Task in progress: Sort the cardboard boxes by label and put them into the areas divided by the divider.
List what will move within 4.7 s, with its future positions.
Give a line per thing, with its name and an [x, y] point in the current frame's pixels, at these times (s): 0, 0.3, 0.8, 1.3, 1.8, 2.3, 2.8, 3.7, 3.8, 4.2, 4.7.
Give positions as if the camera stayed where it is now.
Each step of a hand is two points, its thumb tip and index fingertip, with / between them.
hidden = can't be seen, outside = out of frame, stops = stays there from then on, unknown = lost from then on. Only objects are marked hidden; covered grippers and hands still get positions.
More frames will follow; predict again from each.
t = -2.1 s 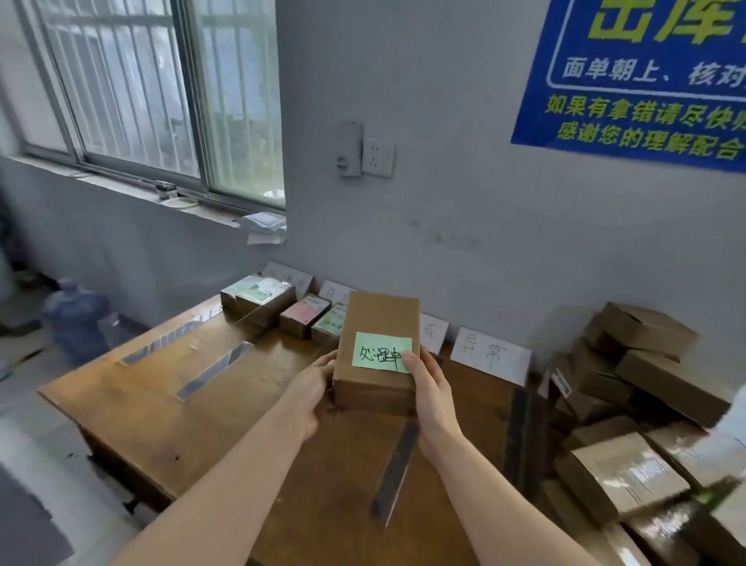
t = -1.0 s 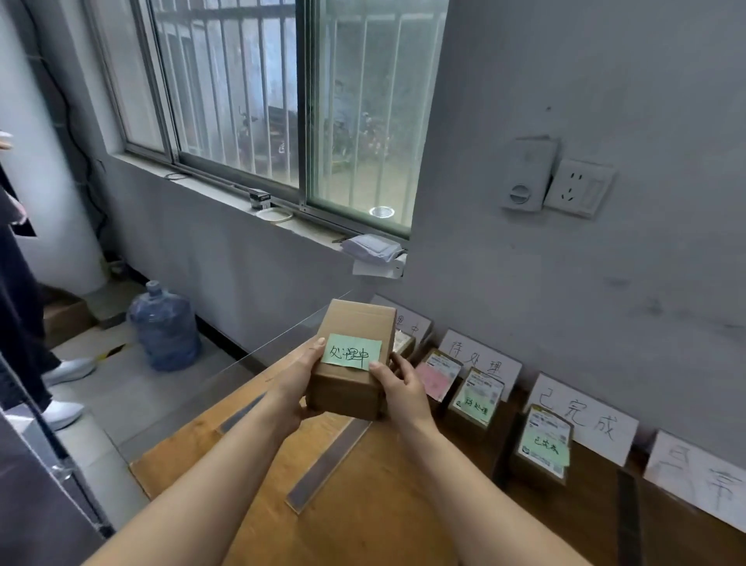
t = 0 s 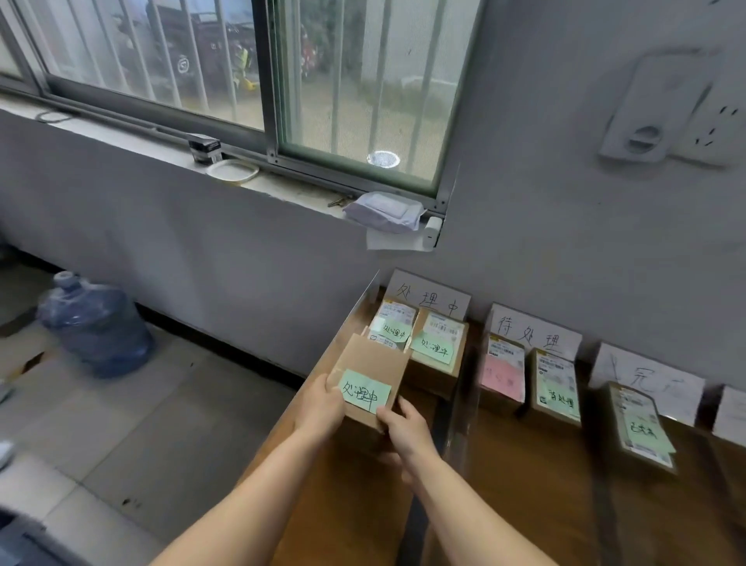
left hand: [333, 380]/[342, 383] [340, 391]/[325, 372] [348, 408]/[337, 367] [382, 378]/[382, 358] [546, 400]/[549, 378] outside outside outside outside outside outside
right hand: [377, 408]/[386, 394] [377, 412]/[393, 392] [369, 411]/[390, 388] [415, 402]/[427, 374] [622, 464]/[631, 422] outside outside outside outside outside outside

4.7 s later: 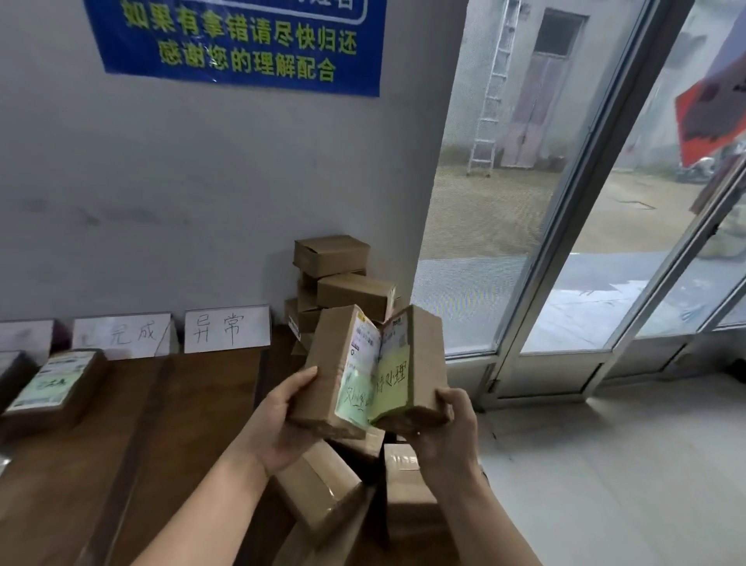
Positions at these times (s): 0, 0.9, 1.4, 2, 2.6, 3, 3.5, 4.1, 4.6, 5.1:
box with shipping label and green 处理中 note: [338, 371] [221, 385] [9, 445] outside outside outside outside outside outside outside
box with yellow 待处理 note: [408, 369] [307, 359] [158, 385] outside outside outside outside outside outside outside
left hand: [321, 372]/[346, 374] [207, 420]/[194, 377] outside outside outside outside outside outside outside outside
right hand: [433, 392]/[411, 383] [308, 396]/[317, 364] [157, 425]/[188, 391] outside outside outside outside outside outside outside

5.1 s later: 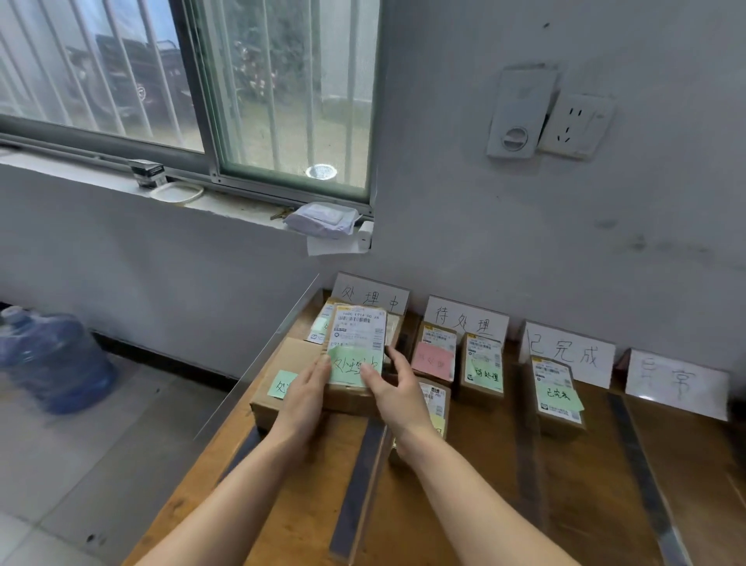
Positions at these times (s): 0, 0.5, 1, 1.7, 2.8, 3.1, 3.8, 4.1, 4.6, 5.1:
plain cardboard box with small green note: [286, 379] [302, 375] [301, 375] [301, 371] hidden hidden hidden hidden hidden hidden
box with shipping label and green 处理中 note: [356, 356] [355, 383] [352, 404] [345, 402] [367, 420] stops
left hand: [327, 356]/[344, 358] [319, 413]/[311, 371] [310, 409]/[310, 371] [312, 400]/[317, 376] outside outside outside outside outside outside
right hand: [363, 362]/[379, 341] [366, 385]/[381, 372] [361, 410]/[377, 398] [355, 391]/[371, 372] outside outside outside outside outside outside

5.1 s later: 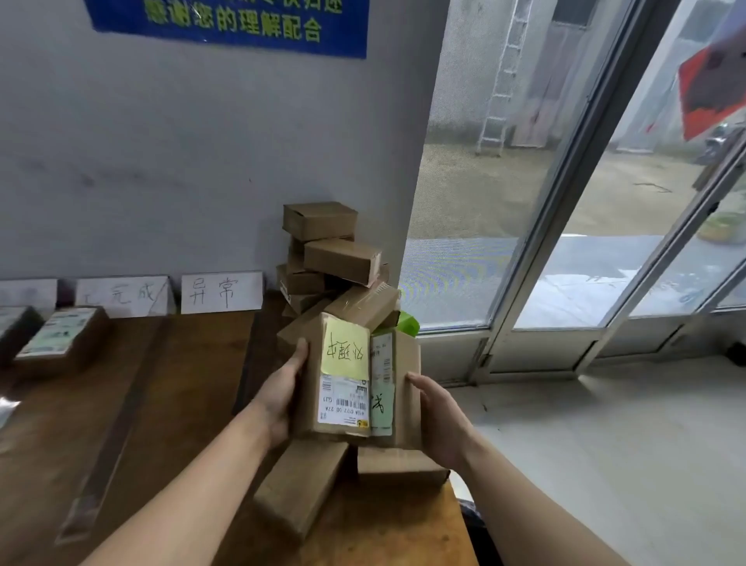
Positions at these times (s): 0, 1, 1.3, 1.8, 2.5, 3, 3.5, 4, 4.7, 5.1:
box with yellow 处理中 note: [335, 377] [287, 324] [294, 330] [262, 345] [176, 353] outside outside outside outside [7, 315]
box with green 已完成 note: [393, 389] [357, 350] [368, 343] [362, 344] [262, 342] [81, 375] outside outside [97, 333] [120, 332]
left hand: [305, 340]/[337, 364] [282, 345]/[238, 305] [279, 341]/[218, 306] [241, 357]/[216, 342] [149, 405]/[143, 392] outside outside outside outside outside
right hand: [397, 373]/[387, 384] [362, 355]/[373, 353] [371, 355]/[381, 347] [365, 355]/[379, 346] [265, 371]/[288, 345] [78, 421]/[123, 383] outside outside/[23, 359] [85, 342]/[118, 342] [106, 340]/[140, 339]

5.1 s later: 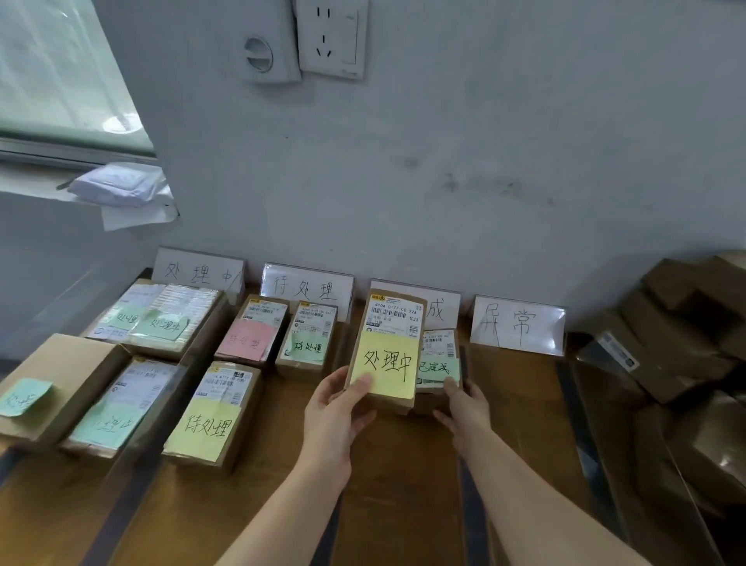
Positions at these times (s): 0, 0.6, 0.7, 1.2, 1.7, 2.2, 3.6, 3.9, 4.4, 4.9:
box with yellow 处理中 note: [388, 349] [386, 351] [385, 351] [336, 347] [212, 362] [20, 411] outside outside outside outside
left hand: [370, 381]/[356, 367] [367, 385]/[353, 371] [366, 385]/[352, 372] [321, 384]/[309, 369] [181, 400]/[194, 387] outside/[13, 431] outside outside outside outside
right hand: [446, 382]/[462, 379] [439, 385]/[456, 381] [439, 383]/[468, 377] [356, 362]/[369, 340] [234, 386]/[256, 360] [61, 431]/[102, 394] outside/[0, 528] outside/[19, 521] outside [28, 511]/[85, 448]

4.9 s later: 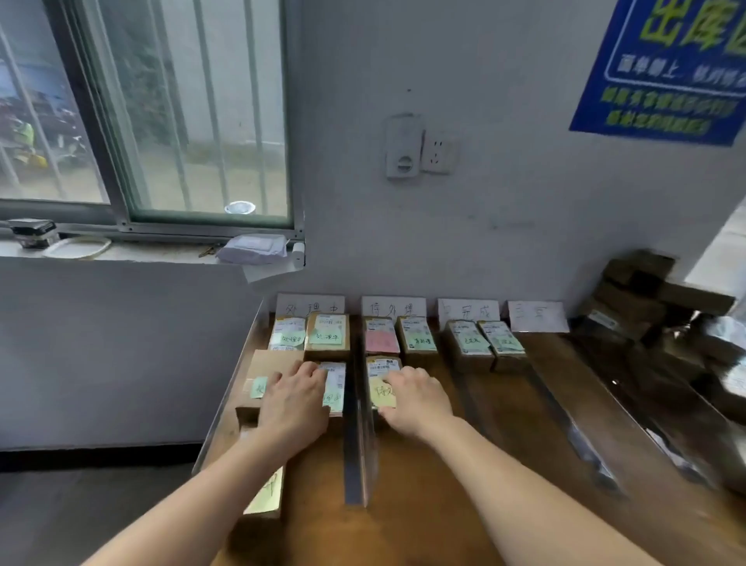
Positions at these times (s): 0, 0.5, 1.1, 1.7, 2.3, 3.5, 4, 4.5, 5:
box with pink 处理中 note: hidden outside outside outside outside outside outside outside [618, 364]
box with pink 异常 note: hidden outside outside outside outside outside outside outside [681, 350]
left hand: [331, 396]/[330, 364] [515, 378]/[510, 349] [740, 405]/[723, 378] outside outside outside outside outside [664, 376]/[622, 365]
right hand: [377, 404]/[383, 374] [571, 400]/[578, 375] outside outside outside outside outside outside [699, 358]/[684, 353]

